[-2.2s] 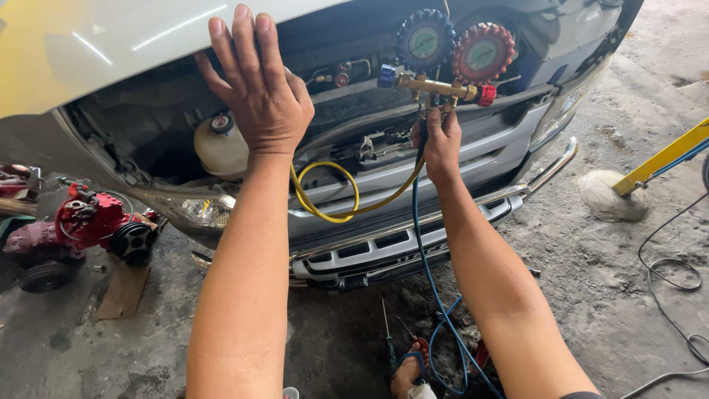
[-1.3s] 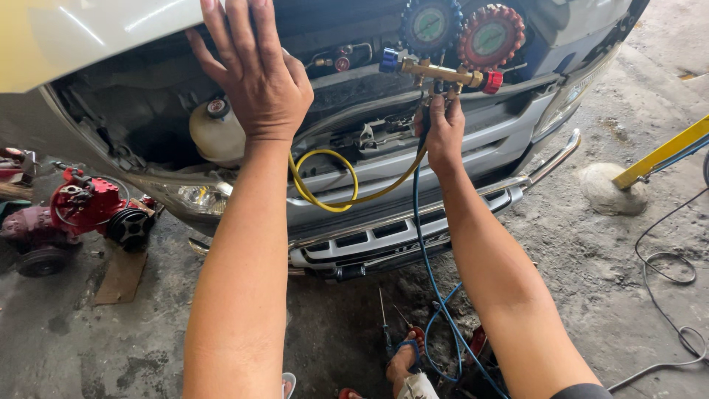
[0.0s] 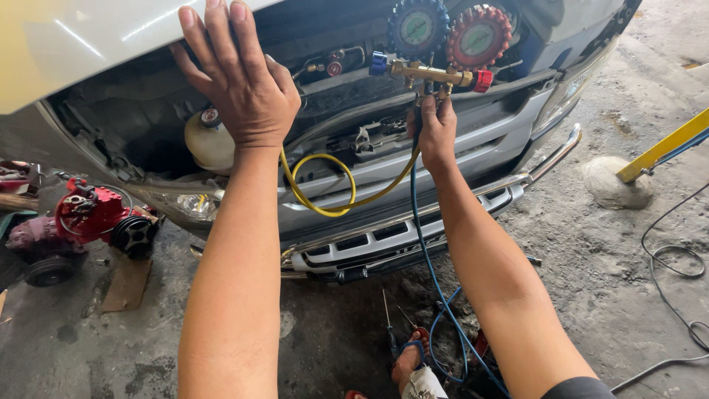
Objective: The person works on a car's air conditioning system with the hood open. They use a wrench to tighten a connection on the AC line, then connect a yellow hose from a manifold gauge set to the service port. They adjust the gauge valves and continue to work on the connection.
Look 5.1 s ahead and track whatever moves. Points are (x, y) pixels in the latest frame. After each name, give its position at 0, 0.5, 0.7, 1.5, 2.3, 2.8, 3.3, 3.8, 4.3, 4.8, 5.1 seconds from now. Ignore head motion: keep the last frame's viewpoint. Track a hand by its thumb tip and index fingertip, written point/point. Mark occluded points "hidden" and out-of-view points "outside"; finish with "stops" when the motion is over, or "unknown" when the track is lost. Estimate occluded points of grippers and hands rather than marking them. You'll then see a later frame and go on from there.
manifold gauge set with red and blue dials: (440, 51) (437, 51) (434, 51) (417, 55) (453, 58) (446, 58) (432, 45) (423, 43) stops
yellow hose with coupler: (323, 207) (323, 207) (323, 207) (323, 207) (323, 207) (323, 207) (323, 207) (341, 233) (349, 216) stops
left hand: (255, 68)/(238, 21) (266, 70)/(239, 18) (337, 103)/(307, 61) (415, 103)/(420, 111) (424, 134)/(426, 132) (385, 79)/(385, 49) (370, 131)/(369, 137) (369, 246)/(358, 235) (352, 178)/(342, 167) (345, 107)/(339, 93) (337, 80)/(335, 60)
right hand: (430, 95)/(422, 100) (427, 96)/(420, 99) (424, 96)/(417, 100) (483, 97)/(461, 103) (492, 53)/(490, 41) (489, 60)/(486, 50) (475, 45)/(487, 20) (463, 50)/(469, 26) (459, 50)/(467, 28) (457, 53)/(461, 40) (458, 58)/(468, 39)

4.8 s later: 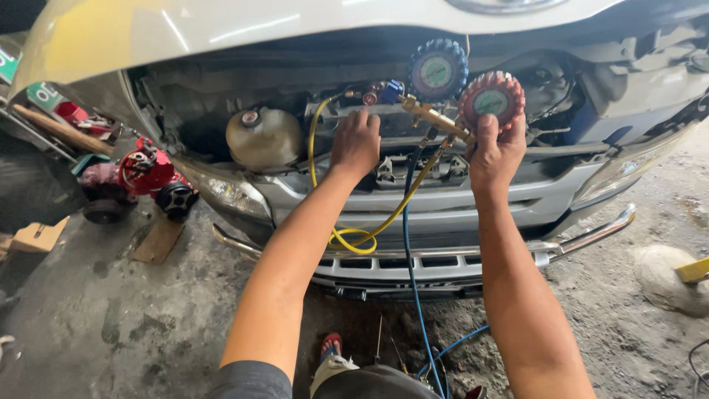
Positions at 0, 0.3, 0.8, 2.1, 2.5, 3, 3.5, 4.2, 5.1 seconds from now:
manifold gauge set with red and blue dials: (453, 96) (455, 101) (461, 109) stops
left hand: (377, 137)/(374, 123) (376, 110)/(378, 92) (377, 106)/(376, 102) (376, 122)/(378, 113) (372, 125)/(375, 113) (375, 118)/(375, 112) (376, 119)/(375, 112) (376, 119)/(374, 111) (377, 119)/(384, 95)
right hand: (489, 113)/(498, 100) (489, 119)/(506, 101) (497, 127)/(516, 104) (497, 126)/(507, 109) stops

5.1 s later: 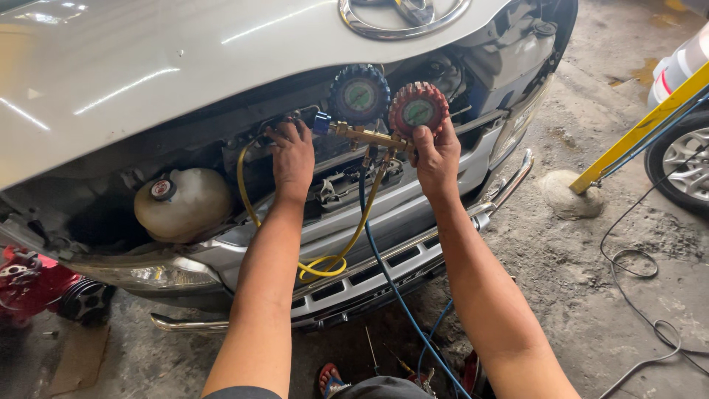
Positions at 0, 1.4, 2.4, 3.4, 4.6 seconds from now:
left hand: (296, 144)/(295, 120) (297, 138)/(297, 132) (290, 130)/(286, 122) (292, 127)/(290, 120) (300, 123)/(276, 125)

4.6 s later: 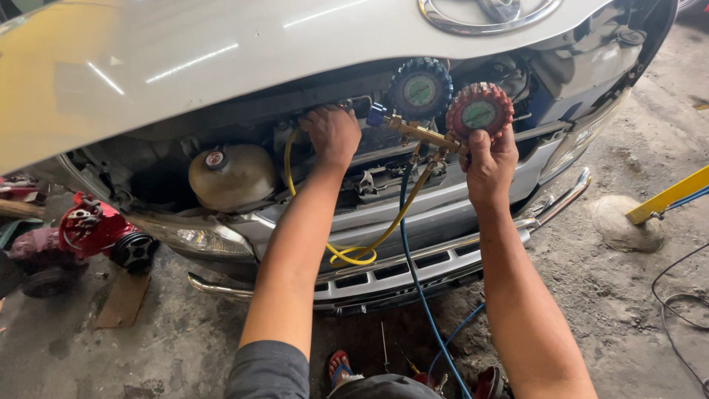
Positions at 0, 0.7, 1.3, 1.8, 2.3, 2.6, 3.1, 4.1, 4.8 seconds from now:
yellow hose with coupler: (352, 256) (352, 256) (376, 264) (401, 279) (442, 212) stops
left hand: (352, 112)/(328, 111) (345, 104)/(326, 106) (353, 148)/(342, 161) (409, 300)/(404, 310) (376, 223)/(368, 218) (370, 212)/(362, 198) (316, 215)/(305, 183) (328, 249)/(321, 222) unknown
right hand: (479, 128)/(481, 112) (480, 131)/(477, 116) (476, 122)/(470, 110) (481, 118)/(472, 105) (478, 116)/(470, 106) (476, 117)/(473, 106) (365, 267)/(370, 259) (411, 336)/(411, 331) (495, 329)/(501, 332)

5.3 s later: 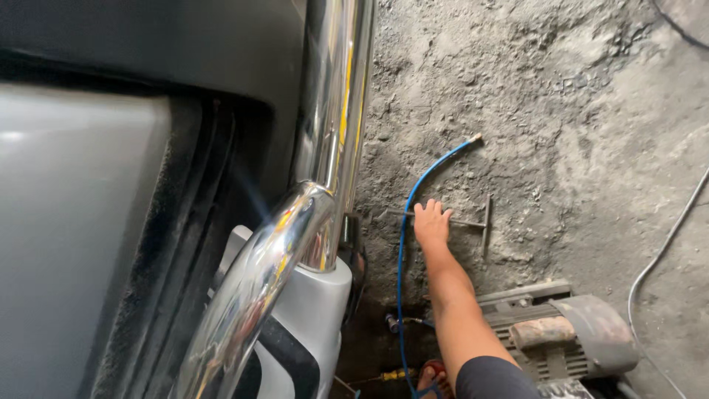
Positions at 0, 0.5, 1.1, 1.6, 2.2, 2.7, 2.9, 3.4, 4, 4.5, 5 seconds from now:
T-handle socket wrench: (445, 221) (456, 198) hidden hidden hidden hidden hidden hidden hidden hidden hidden
right hand: (419, 208)/(418, 203) (452, 231)/(462, 204) outside unknown

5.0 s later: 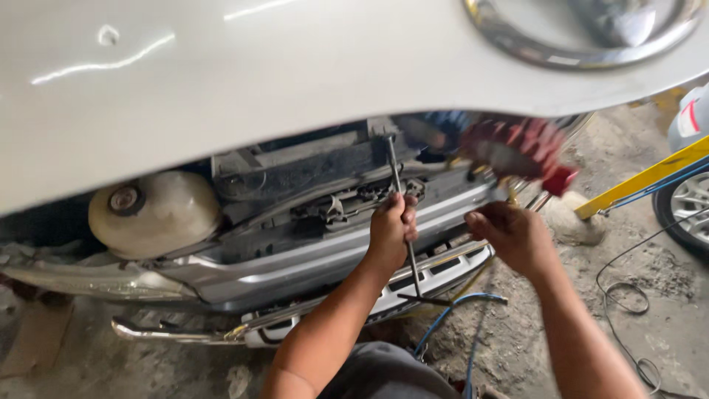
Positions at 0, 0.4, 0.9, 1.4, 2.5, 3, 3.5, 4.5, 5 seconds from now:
manifold gauge set with red and blue dials: (493, 146) (441, 149) (458, 227) (498, 198) (477, 183) (474, 182) (498, 183) (461, 201) (461, 201)
yellow hose with coupler: (465, 286) (465, 286) (398, 324) (455, 331) (427, 310) (432, 305) (476, 317) (435, 325) (435, 325)
T-handle socket wrench: (403, 222) (395, 238) (385, 266) (387, 225) (385, 227) (384, 229) (381, 227) (408, 218) (408, 218)
left hand: (400, 194)/(412, 203) (391, 193)/(400, 204) (380, 196)/(395, 199) (385, 192)/(399, 205) (384, 197)/(397, 208) (383, 197)/(395, 208) (381, 195)/(394, 206) (394, 187)/(406, 199) (397, 185)/(408, 192)
right hand: (468, 220)/(477, 220) (413, 191)/(418, 162) (479, 221)/(464, 189) (505, 212)/(493, 206) (471, 213)/(459, 219) (468, 217)/(458, 230) (521, 192)/(513, 203) (437, 260)/(418, 261) (413, 258)/(410, 262)

